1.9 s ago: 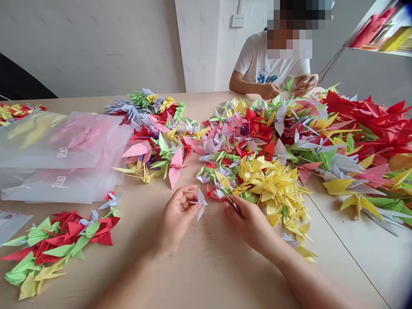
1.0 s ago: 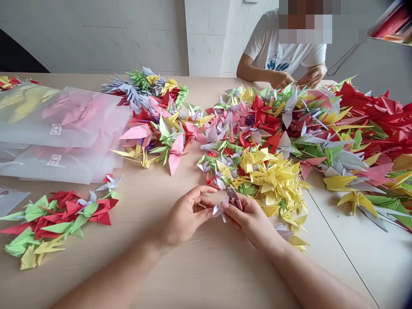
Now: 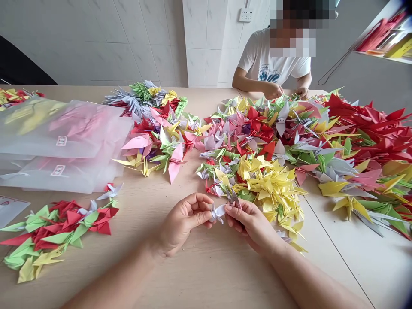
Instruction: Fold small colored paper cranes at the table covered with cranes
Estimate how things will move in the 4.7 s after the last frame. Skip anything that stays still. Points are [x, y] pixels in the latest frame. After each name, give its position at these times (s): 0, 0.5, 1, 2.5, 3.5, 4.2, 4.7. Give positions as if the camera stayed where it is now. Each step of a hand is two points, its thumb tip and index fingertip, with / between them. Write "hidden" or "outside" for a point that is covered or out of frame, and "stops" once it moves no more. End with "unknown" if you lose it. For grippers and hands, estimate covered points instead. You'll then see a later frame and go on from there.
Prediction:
small lavender paper crane: [218, 213] [216, 211] [217, 208] [218, 218] [214, 217] [213, 220] [212, 220]
pink-handled thread snips: [234, 202] [234, 199] [237, 198] [234, 204] [231, 212] [230, 213] [228, 215]
left hand: [213, 212]/[212, 205] [211, 208]/[208, 201] [208, 207]/[207, 201] [205, 202]/[211, 202] [215, 216]/[212, 212] [217, 221]/[217, 210] [215, 222]/[217, 212]
right hand: [224, 205]/[231, 219] [225, 205]/[232, 222] [228, 202]/[234, 218] [220, 215]/[226, 228] [220, 217]/[232, 226] [219, 219]/[231, 227] [220, 221]/[231, 229]

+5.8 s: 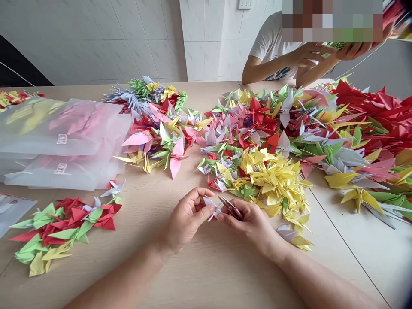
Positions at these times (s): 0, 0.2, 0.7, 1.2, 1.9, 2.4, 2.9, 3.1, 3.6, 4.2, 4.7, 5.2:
small lavender paper crane: [214, 208] [214, 208] [215, 209] [214, 207] [202, 197] [201, 196] [208, 204] [209, 204] [204, 202] [203, 195] [203, 191] [208, 195]
pink-handled thread snips: [231, 208] [231, 208] [233, 203] [232, 203] [231, 203] [232, 208] [229, 209] [225, 206] [224, 200] [224, 195] [218, 208] [220, 206]
left hand: [215, 205]/[215, 197] [217, 207]/[215, 198] [212, 202]/[210, 194] [207, 197]/[205, 186] [198, 189]/[198, 181] [197, 189]/[197, 181] [204, 195]/[201, 185] [205, 198]/[203, 187] [200, 191]/[201, 193] [199, 188]/[203, 183] [206, 195]/[204, 181] [209, 201]/[212, 187]
right hand: [219, 215]/[226, 221] [219, 214]/[231, 222] [220, 212]/[227, 221] [223, 213]/[225, 221] [234, 194]/[214, 188] [234, 198]/[213, 196] [229, 209]/[223, 209] [227, 215]/[220, 209] [228, 201]/[214, 204] [223, 204]/[217, 200] [217, 212]/[221, 224] [217, 208]/[222, 223]

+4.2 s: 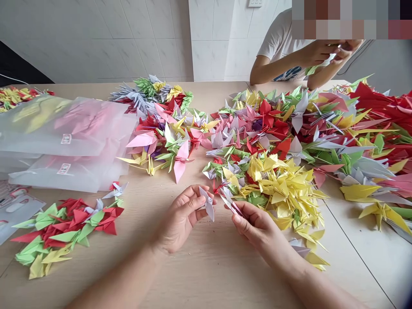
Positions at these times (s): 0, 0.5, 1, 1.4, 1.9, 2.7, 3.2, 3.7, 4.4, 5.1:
small lavender paper crane: [209, 203] [208, 198] [213, 203] [213, 203] [213, 204] [213, 203] [211, 203] [200, 190] [159, 175] [159, 175]
small red paper crane: [218, 188] [218, 188] [218, 188] [218, 188] [218, 188] [218, 188] [218, 188] [218, 188] [218, 188] [219, 203]
pink-handled thread snips: [232, 205] [224, 219] [227, 216] [227, 216] [226, 216] [227, 215] [229, 223] [229, 212] [237, 206] [236, 205]
left hand: [204, 196]/[209, 191] [212, 204]/[210, 188] [215, 210]/[219, 195] [214, 211]/[217, 194] [214, 210]/[217, 195] [214, 210]/[217, 193] [214, 206]/[212, 190] [201, 199]/[200, 179] [218, 215]/[220, 186] [219, 214]/[223, 201]
right hand: [231, 215]/[224, 209] [224, 223]/[227, 237] [223, 219]/[228, 235] [224, 220]/[225, 234] [224, 221]/[224, 233] [224, 219]/[230, 237] [224, 231]/[223, 233] [230, 217]/[224, 228] [239, 207]/[229, 216] [237, 209]/[237, 226]

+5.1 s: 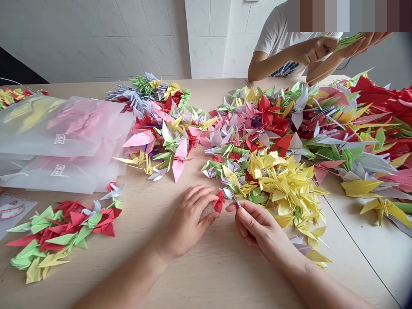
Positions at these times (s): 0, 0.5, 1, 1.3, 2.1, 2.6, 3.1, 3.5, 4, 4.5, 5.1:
small red paper crane: [219, 202] [222, 215] [225, 222] [223, 220] [223, 218] [225, 221] stops
pink-handled thread snips: [236, 203] [243, 213] [241, 215] [240, 215] [240, 214] [240, 214] [241, 210] [241, 209] [241, 209] [241, 212] [241, 206]
left hand: [219, 213]/[223, 200] [218, 215]/[224, 216] [223, 221]/[223, 222] [222, 218]/[221, 220] [221, 216]/[221, 218] [224, 222]/[226, 227] [225, 220]/[225, 225] [226, 221]/[224, 224] [225, 221]/[228, 224] [230, 230]/[227, 229] [227, 232]/[222, 228]
right hand: [237, 208]/[238, 225] [229, 218]/[229, 210] [230, 219]/[232, 225] [231, 219]/[233, 225] [230, 219]/[233, 225] [228, 218]/[235, 226] [229, 218]/[234, 227] [231, 218]/[236, 228] [230, 219]/[235, 227] [230, 220]/[236, 230] [234, 213]/[241, 230]

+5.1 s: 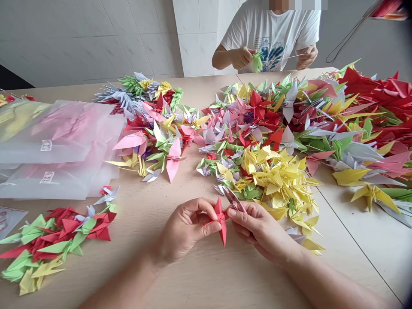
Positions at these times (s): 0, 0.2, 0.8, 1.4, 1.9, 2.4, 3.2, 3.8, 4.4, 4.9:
small red paper crane: [221, 220] [221, 221] [223, 224] [219, 216] [210, 205] [208, 202] stops
pink-handled thread snips: [234, 202] [236, 202] [238, 201] [239, 200] [231, 204] [227, 209] stops
left hand: [221, 228]/[216, 225] [222, 228]/[217, 224] [223, 229]/[217, 225] [219, 220]/[211, 216] [211, 208]/[204, 207] [209, 205]/[204, 205] [208, 205]/[203, 205] stops
right hand: [227, 209]/[236, 226] [227, 210]/[235, 226] [227, 211]/[234, 225] [232, 204]/[230, 221] [230, 209]/[229, 217] [224, 215]/[229, 224] [224, 215]/[231, 225] [224, 215]/[230, 224] [225, 215]/[239, 227] [225, 215]/[237, 227]

